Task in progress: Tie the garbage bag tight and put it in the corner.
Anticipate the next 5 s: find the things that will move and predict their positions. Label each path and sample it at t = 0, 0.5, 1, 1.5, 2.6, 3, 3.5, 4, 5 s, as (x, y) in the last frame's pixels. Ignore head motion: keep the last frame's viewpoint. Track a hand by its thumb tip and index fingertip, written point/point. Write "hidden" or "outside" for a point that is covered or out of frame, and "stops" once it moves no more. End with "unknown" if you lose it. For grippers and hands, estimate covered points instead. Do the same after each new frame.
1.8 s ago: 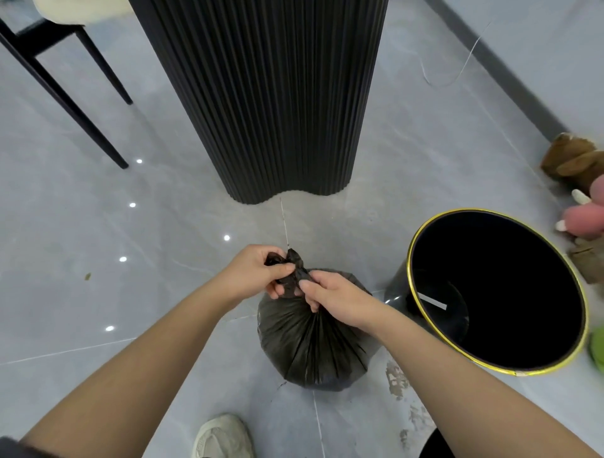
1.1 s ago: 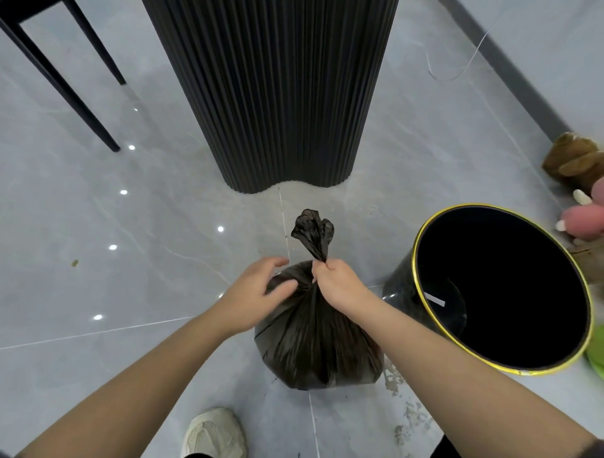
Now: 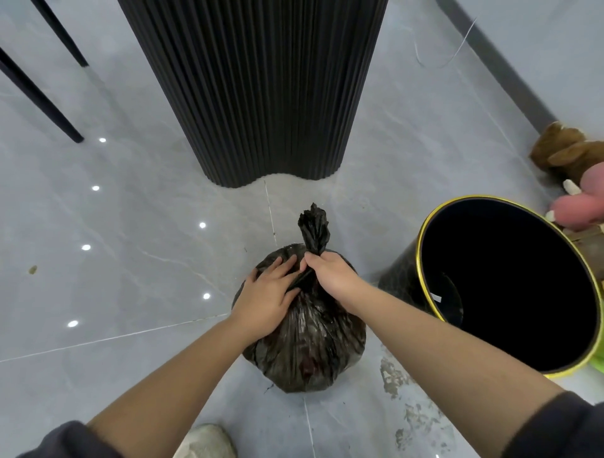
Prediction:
black garbage bag: (302, 321) (312, 298) (301, 299) (299, 300) (306, 302) (309, 290) (308, 299) (306, 304) (316, 301)
left hand: (299, 285)/(305, 260) (301, 302)/(286, 256) (288, 301)/(277, 252) (264, 281)/(260, 249) (294, 293)/(279, 252) (274, 291)/(272, 254) (299, 294)/(278, 252) (289, 284)/(272, 250) (290, 306)/(292, 276)
right hand: (304, 254)/(300, 273) (309, 245)/(302, 266) (315, 248)/(308, 266) (312, 248)/(315, 263) (311, 245)/(318, 260) (320, 237)/(325, 254) (313, 244)/(319, 255) (317, 246)/(321, 254) (315, 249)/(304, 263)

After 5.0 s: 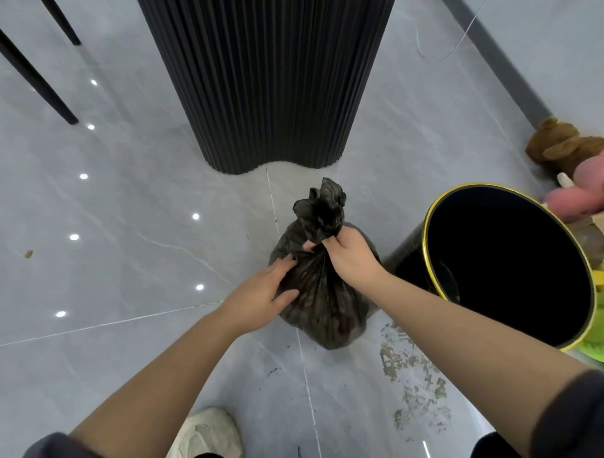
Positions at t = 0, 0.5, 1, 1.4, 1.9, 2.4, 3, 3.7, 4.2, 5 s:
black garbage bag: (323, 285) (319, 290) (307, 289) (306, 291) (306, 282) (305, 288) (307, 286) (304, 286) (311, 292) (311, 289)
left hand: (297, 290)/(298, 261) (270, 274)/(288, 240) (265, 250)/(270, 264) (278, 261)/(283, 254) (268, 252)/(261, 275) (262, 264)/(274, 249) (254, 255)/(272, 257) (255, 250)/(250, 280) (254, 251)/(273, 254) (273, 259)/(261, 279)
right hand: (322, 233)/(312, 247) (286, 264)/(295, 270) (283, 254)/(289, 272) (278, 259)/(284, 278) (273, 263)/(269, 268) (276, 257)/(273, 270) (274, 253)/(271, 262) (271, 260)/(268, 265) (276, 255)/(275, 263) (281, 261)/(278, 269)

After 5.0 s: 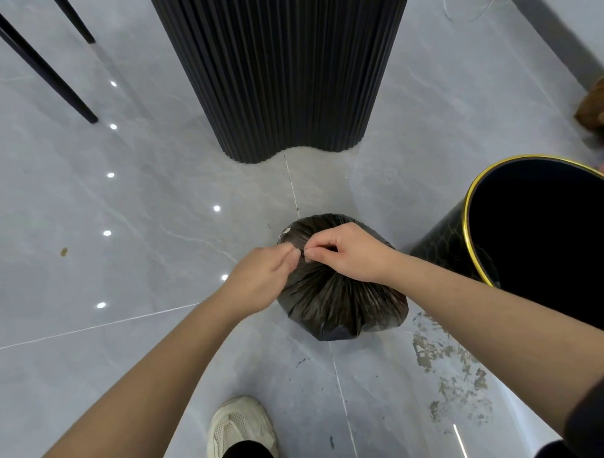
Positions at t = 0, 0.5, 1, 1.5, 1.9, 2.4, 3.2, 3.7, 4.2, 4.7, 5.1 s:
black garbage bag: (340, 280) (327, 265) (331, 267) (318, 272) (330, 269) (344, 291) (345, 283) (342, 280) (338, 279) (341, 271) (341, 273)
left hand: (298, 250)/(287, 270) (288, 233)/(276, 245) (282, 227)/(268, 245) (318, 274)/(311, 290) (295, 266)/(296, 279) (344, 233)/(339, 234) (326, 244)/(328, 244) (319, 241)/(315, 214) (327, 246)/(325, 259) (341, 251)/(343, 251) (333, 249)/(338, 252)
right hand: (306, 251)/(304, 260) (322, 240)/(325, 236) (314, 232)/(315, 231) (319, 232)/(318, 244) (343, 245)/(335, 251) (360, 264)/(349, 270) (340, 252)/(342, 248) (342, 252)/(335, 248) (341, 251)/(335, 246) (349, 247)/(342, 241) (341, 250)/(339, 248)

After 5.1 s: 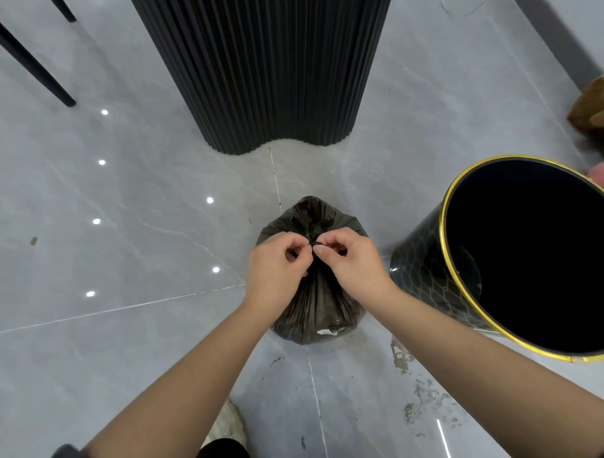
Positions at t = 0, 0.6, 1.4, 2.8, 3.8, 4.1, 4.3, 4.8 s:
black garbage bag: (314, 272) (305, 269) (301, 267) outside hidden hidden hidden hidden
left hand: (307, 247)/(312, 251) (321, 246)/(322, 246) (306, 246)/(311, 244) unknown
right hand: (316, 248)/(313, 246) (328, 243)/(324, 242) (319, 265)/(322, 254) (169, 129)/(174, 97) unknown

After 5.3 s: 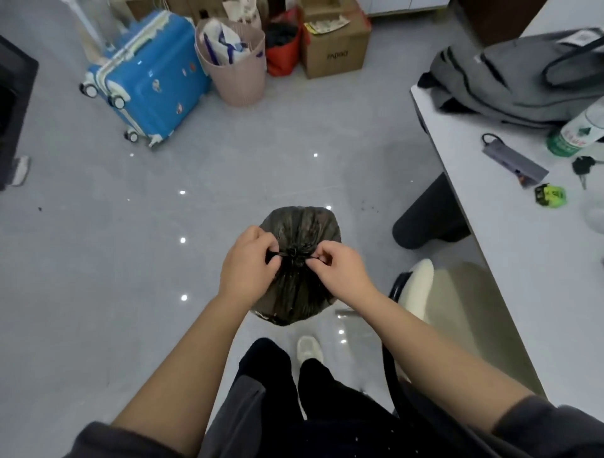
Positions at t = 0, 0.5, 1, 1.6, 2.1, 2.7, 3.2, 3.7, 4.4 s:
black garbage bag: (296, 265) (281, 128) (320, 53) outside outside (531, 6) (534, 86) (522, 125) (516, 135)
left hand: (276, 257)/(275, 254) (272, 106)/(277, 106) (312, 36)/(317, 38) outside outside outside/(529, 5) (531, 83)/(529, 87) (525, 119)/(522, 121) (501, 136)/(516, 130)
right hand: (307, 259)/(321, 265) (294, 118)/(300, 123) (329, 49)/(334, 46) outside outside (538, 9)/(543, 6) (539, 91)/(546, 86) (532, 129)/(531, 131) (507, 135)/(523, 138)

